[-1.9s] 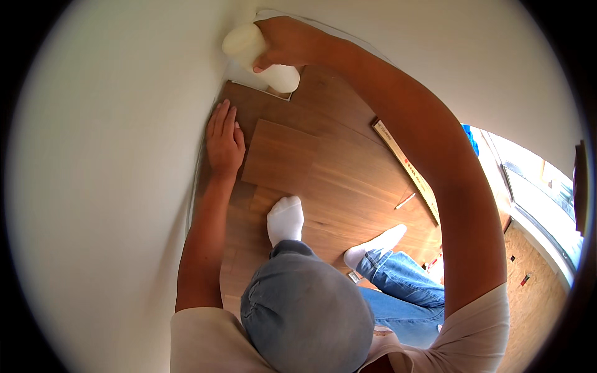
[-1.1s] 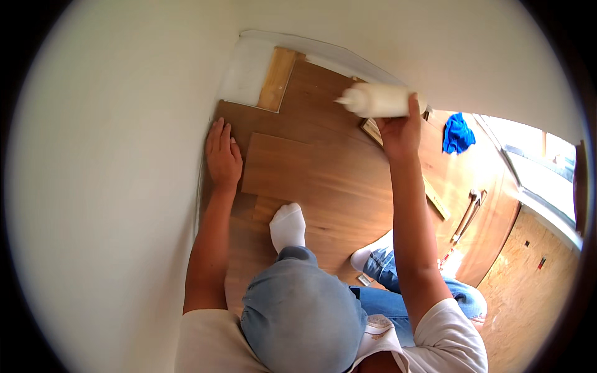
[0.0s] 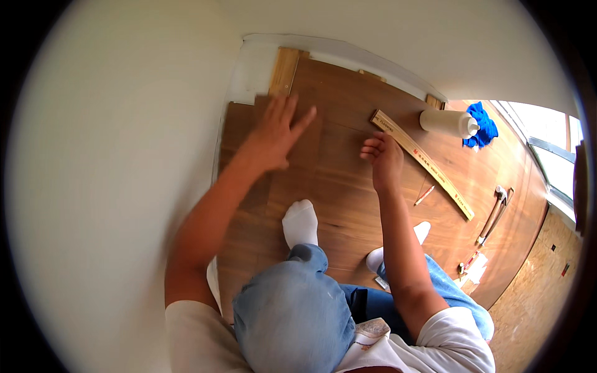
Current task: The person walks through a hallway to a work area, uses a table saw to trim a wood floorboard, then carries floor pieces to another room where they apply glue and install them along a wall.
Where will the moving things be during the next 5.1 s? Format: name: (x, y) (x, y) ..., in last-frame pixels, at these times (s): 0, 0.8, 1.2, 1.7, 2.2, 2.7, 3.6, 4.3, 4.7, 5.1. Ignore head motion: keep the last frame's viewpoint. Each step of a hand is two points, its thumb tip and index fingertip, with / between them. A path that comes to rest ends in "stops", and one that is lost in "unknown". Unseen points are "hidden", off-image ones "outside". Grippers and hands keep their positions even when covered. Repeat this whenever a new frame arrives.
short brown floorboard piece: (285, 131) (268, 77) (267, 78) (268, 81) (267, 82) (269, 81) (261, 80) (255, 80) (266, 81) (263, 83)
left hand: (282, 159)/(312, 108) (253, 97)/(289, 52) (272, 79)/(281, 47) (276, 61)/(267, 46) (277, 66)/(267, 49) (278, 66)/(268, 51) (263, 54)/(264, 51) (265, 54)/(264, 51) (259, 61)/(263, 50) (261, 63)/(267, 49)
right hand: (389, 131)/(374, 134) (352, 142)/(345, 145) (317, 95)/(317, 92) (282, 74)/(284, 48) (283, 79)/(284, 51) (283, 81)/(286, 53) (276, 108)/(263, 102) (285, 91)/(276, 99) (339, 70)/(324, 58) (321, 87)/(308, 79)

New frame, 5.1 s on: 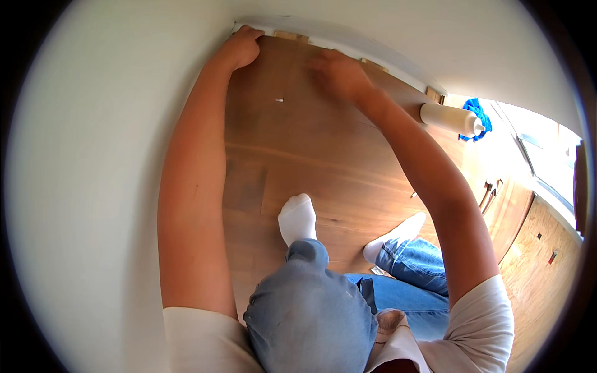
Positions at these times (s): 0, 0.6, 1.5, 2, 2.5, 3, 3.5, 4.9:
white glue bottle: (451, 118) (451, 118) (451, 118) (451, 118) (451, 118) (422, 99) (480, 77) (313, 27)
left hand: (252, 47)/(259, 32) (252, 50)/(259, 31) (248, 51)/(258, 32) (293, 63)/(269, 36) (323, 123)/(314, 99) (315, 141)/(314, 125) (312, 129)/(312, 112) (312, 126)/(310, 110)
right hand: (319, 75)/(305, 66) (311, 85)/(291, 87) (319, 56)/(303, 44) (404, 158)/(393, 149) (433, 137)/(439, 121) (441, 126)/(447, 98) (470, 98)/(462, 58) (302, 23)/(323, 18)

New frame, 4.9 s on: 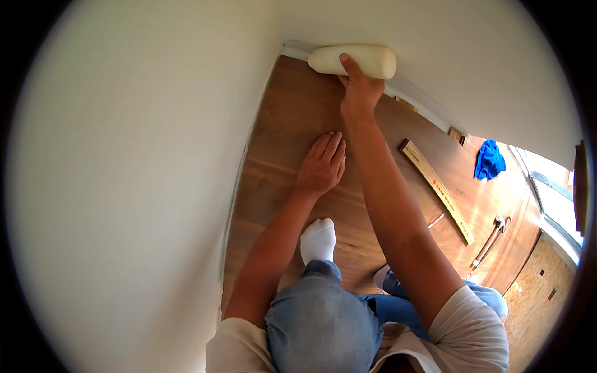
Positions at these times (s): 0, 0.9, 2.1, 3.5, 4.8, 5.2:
white glue bottle: (354, 61) (433, 101) (487, 155) (481, 161) (445, 115) (418, 94)
left hand: (343, 157)/(342, 142) (338, 156)/(339, 141) (329, 154)/(332, 140) (333, 154)/(335, 140) (336, 157)/(340, 142) (339, 158)/(341, 143)
right hand: (345, 56)/(364, 52) (427, 96)/(438, 96) (487, 150)/(493, 150) (484, 160)/(492, 159) (442, 114)/(452, 108) (411, 92)/(420, 86)

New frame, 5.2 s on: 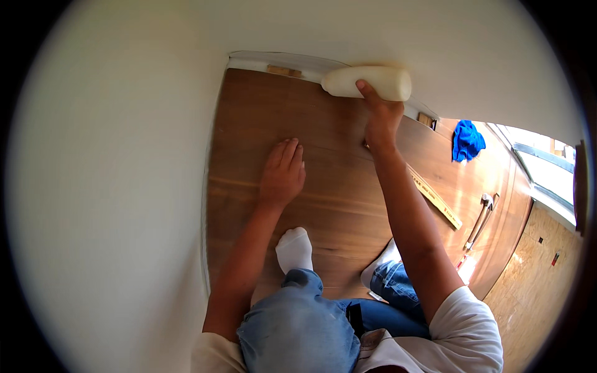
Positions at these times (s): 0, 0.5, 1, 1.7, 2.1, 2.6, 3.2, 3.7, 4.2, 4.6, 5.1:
white glue bottle: (368, 82) (303, 69) (249, 59) (243, 67) (452, 127) (478, 187) (507, 183) stops
left hand: (301, 162)/(300, 147) (304, 164)/(302, 147) (305, 163)/(301, 146) (302, 165)/(299, 149) (299, 165)/(297, 148) (290, 170)/(292, 150) (293, 175)/(292, 152) (298, 177)/(301, 156) (296, 176)/(299, 155) (292, 175)/(296, 154) (290, 173)/(294, 154)
right hand: (362, 82)/(373, 74) (319, 64)/(336, 55) (281, 55)/(299, 46) (280, 63)/(301, 54) (443, 119)/(441, 106) (467, 180)/(454, 177) (427, 149)/(418, 152) (279, 77)/(261, 73) (331, 87)/(312, 82) (365, 97)/(345, 92) (395, 113)/(382, 105)

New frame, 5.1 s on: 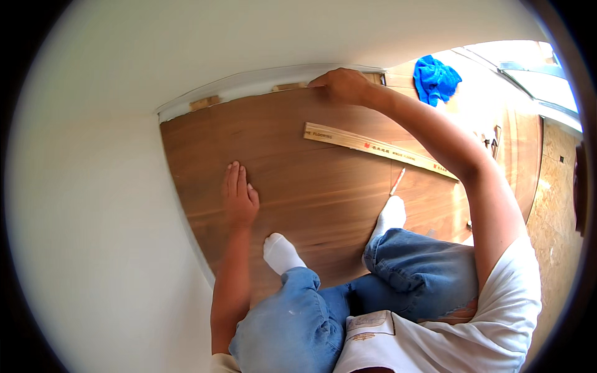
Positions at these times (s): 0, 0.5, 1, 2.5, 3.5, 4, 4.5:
right hand: (327, 87)/(311, 85) (351, 84)/(333, 83) (372, 82)/(357, 83) (397, 83)/(377, 80) (392, 80)/(377, 73) (397, 79)/(375, 72) (371, 89)/(359, 84)

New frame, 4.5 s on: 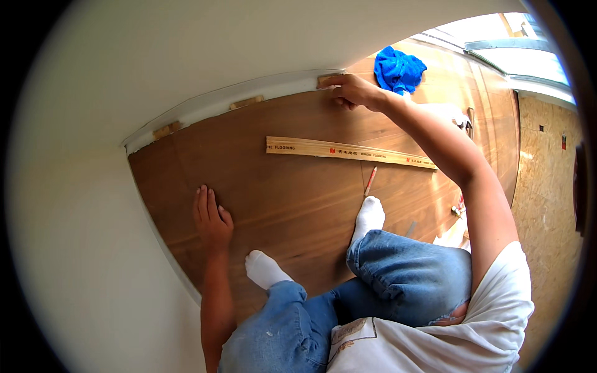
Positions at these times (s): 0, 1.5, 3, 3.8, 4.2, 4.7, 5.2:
long narrow floorboard strip with printed back: (351, 152) (351, 152) (351, 152) (351, 152) (362, 151) (322, 161) (412, 109)
left hand: (218, 208)/(210, 190) (220, 207)/(213, 191) (222, 210)/(215, 191) (229, 194)/(230, 175) (287, 184)/(300, 165) (353, 205)/(334, 150) (352, 157)/(352, 123)
right hand: (333, 92)/(320, 89) (304, 95)/(287, 93) (222, 121)/(211, 118) (406, 179)/(406, 165) (382, 162)/(382, 139) (378, 179)/(398, 142) (425, 140)/(416, 119)

